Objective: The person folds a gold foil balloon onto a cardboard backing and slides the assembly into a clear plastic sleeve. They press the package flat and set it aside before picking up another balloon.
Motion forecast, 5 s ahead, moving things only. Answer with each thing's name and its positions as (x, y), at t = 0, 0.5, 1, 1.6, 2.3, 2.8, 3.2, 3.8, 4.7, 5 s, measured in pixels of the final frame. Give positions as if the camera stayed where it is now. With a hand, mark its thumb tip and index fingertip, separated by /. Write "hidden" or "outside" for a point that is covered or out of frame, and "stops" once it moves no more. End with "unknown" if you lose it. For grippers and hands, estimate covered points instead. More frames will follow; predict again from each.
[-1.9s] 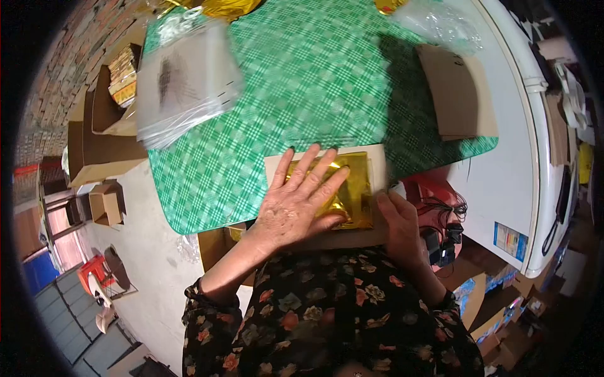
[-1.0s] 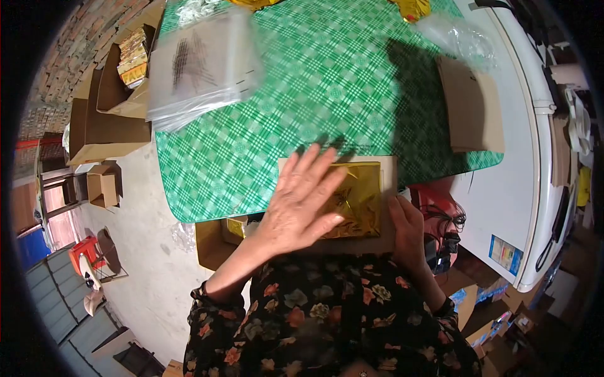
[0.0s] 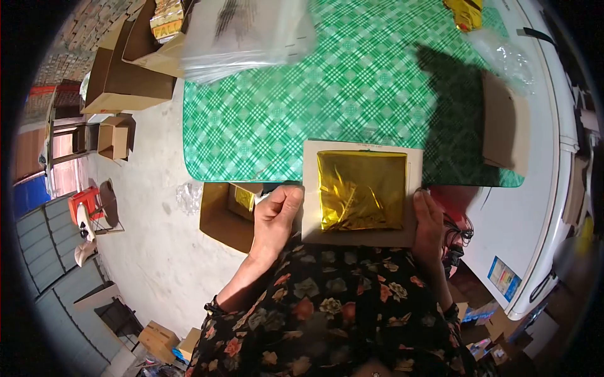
gold foil balloon on cardboard backing in clear sleeve: (362, 193) (367, 193) (368, 183) (378, 171) (369, 163) (371, 161) (373, 150) (385, 140) (366, 166) (366, 163)
left hand: (299, 193)/(306, 197) (301, 211)/(305, 221) (312, 191)/(322, 184) (313, 176)/(321, 180) (306, 175)/(316, 182) (312, 180)/(317, 172) (324, 184)/(314, 143) (336, 171)/(326, 133) (315, 201)/(318, 181) (300, 185)/(311, 171)
right hand: (419, 192)/(404, 194) (421, 196)/(407, 201) (424, 193)/(415, 207) (433, 183)/(418, 188) (421, 185)/(416, 201) (422, 195)/(417, 209) (415, 194)/(413, 181) (370, 184)/(404, 134) (423, 201)/(417, 186) (418, 195)/(408, 184)

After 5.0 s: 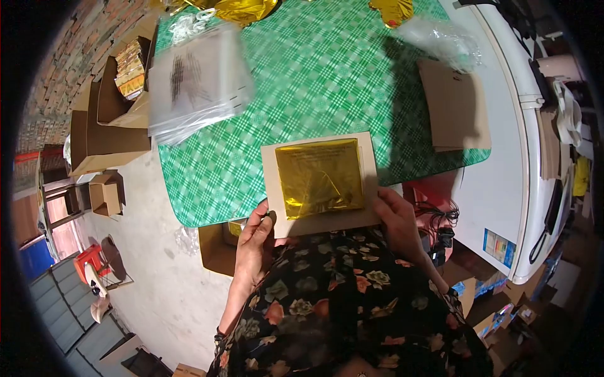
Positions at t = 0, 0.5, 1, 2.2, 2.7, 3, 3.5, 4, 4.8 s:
gold foil balloon on cardboard backing in clear sleeve: (320, 183) (318, 186) (317, 188) (310, 167) (311, 166) (313, 164) (314, 161) (323, 141) (327, 107)
left hand: (268, 216)/(276, 201) (267, 219)/(274, 221) (269, 228)/(277, 228) (270, 215)/(274, 209) (272, 206)/(273, 192) (273, 206)/(275, 198) (283, 210)/(281, 203) (285, 187)/(288, 198) (334, 156)/(344, 129)
right hand: (375, 199)/(366, 191) (372, 202)/(369, 207) (370, 210)/(367, 214) (370, 196)/(362, 189) (365, 188)/(354, 190) (368, 185)/(359, 192) (366, 193)/(360, 192) (373, 175)/(372, 184) (333, 189)/(336, 164)

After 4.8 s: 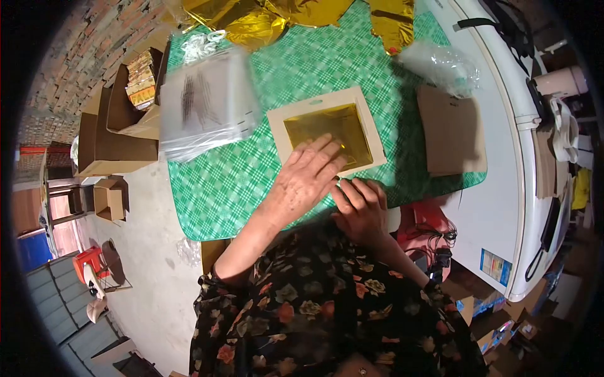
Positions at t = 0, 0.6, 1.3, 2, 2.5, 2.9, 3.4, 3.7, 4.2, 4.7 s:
left hand: (333, 182)/(343, 157) (332, 175)/(349, 151) (334, 176)/(351, 149) (355, 163)/(365, 135) (358, 165)/(365, 133) (358, 169)/(363, 127) (356, 166)/(364, 131) stops
right hand: (332, 212)/(335, 189) (337, 206)/(335, 190) (336, 210)/(334, 192) (335, 211)/(334, 190) (384, 189)/(386, 178) (385, 178)/(386, 166) (370, 193)/(369, 173) (370, 192)/(368, 173) (376, 198)/(373, 186) (391, 179)/(393, 175)

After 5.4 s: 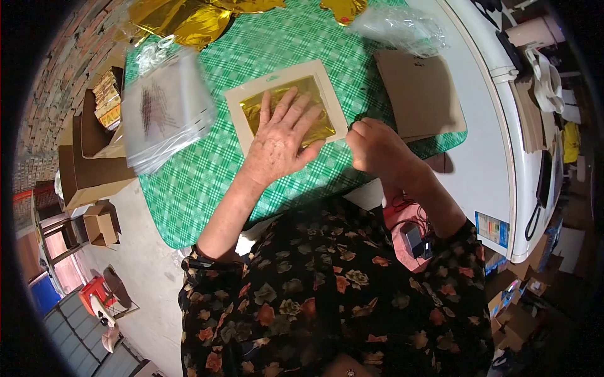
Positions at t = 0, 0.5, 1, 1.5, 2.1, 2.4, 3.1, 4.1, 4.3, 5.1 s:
gold foil balloon on cardboard backing in clear sleeve: (287, 110) (287, 110) (287, 110) (289, 111) (289, 113) (288, 117) (275, 139) stops
thin clear adhesive backing strip: hidden hidden hidden hidden (309, 214) (311, 224) hidden hidden (196, 226) hidden
left hand: (319, 143)/(318, 107) (319, 142)/(319, 107) (318, 144)/(319, 107) (319, 146)/(321, 110) (319, 147)/(321, 109) (319, 151)/(321, 111) (250, 201)/(265, 183) (215, 223)/(234, 220) (167, 215)/(187, 216) (134, 231)/(134, 219)
right hand: (356, 156)/(355, 145) (359, 149)/(358, 145) (356, 155)/(356, 145) (357, 158)/(359, 152) (339, 241)/(340, 236) (348, 277)/(355, 273) (372, 185)/(367, 176) (341, 188)/(348, 160) (340, 187)/(349, 160) (335, 191)/(345, 176)

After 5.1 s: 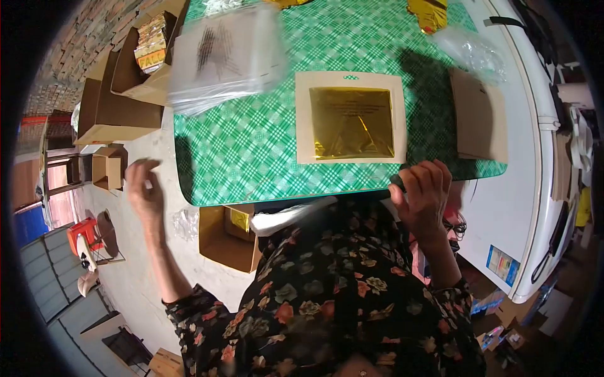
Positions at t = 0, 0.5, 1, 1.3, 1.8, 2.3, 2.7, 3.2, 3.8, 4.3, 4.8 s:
gold foil balloon on cardboard backing in clear sleeve: (351, 118) (351, 117) (353, 117) (353, 117) (354, 115) (358, 114) (360, 116) (353, 129) stops
left hand: (150, 175)/(155, 161) (320, 167)/(323, 140) (322, 158)/(326, 140) (319, 158)/(323, 141) (319, 154)/(327, 133) (325, 154)/(331, 131) (317, 197)/(320, 166) (305, 201)/(314, 183) (307, 202)/(312, 184) (302, 186)/(301, 178) (306, 163)/(299, 159)

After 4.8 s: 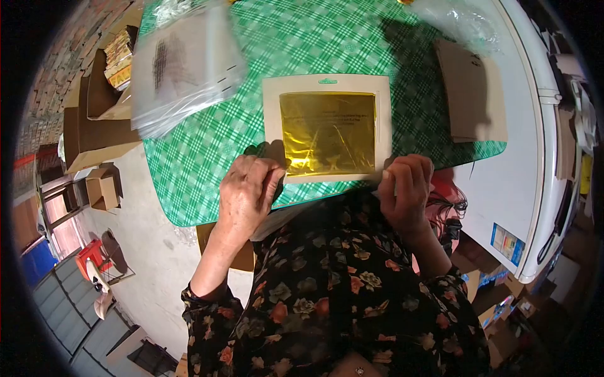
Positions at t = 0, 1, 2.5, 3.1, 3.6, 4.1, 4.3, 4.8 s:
gold foil balloon on cardboard backing in clear sleeve: (327, 129) (321, 124) (316, 120) (310, 116) (311, 123) (316, 117) (316, 117) (319, 160)
left hand: (280, 171)/(272, 168) (276, 182)/(272, 179) (268, 170)/(271, 157) (258, 170)/(259, 147) (257, 163)/(248, 138) (318, 124)/(301, 78) unknown
right hand: (385, 173)/(389, 170) (380, 171)/(385, 168) (375, 154)/(384, 145) (382, 139)/(384, 126) (382, 127)/(385, 107) (361, 105)/(369, 62) (357, 91)/(361, 58) (364, 109)/(372, 101)

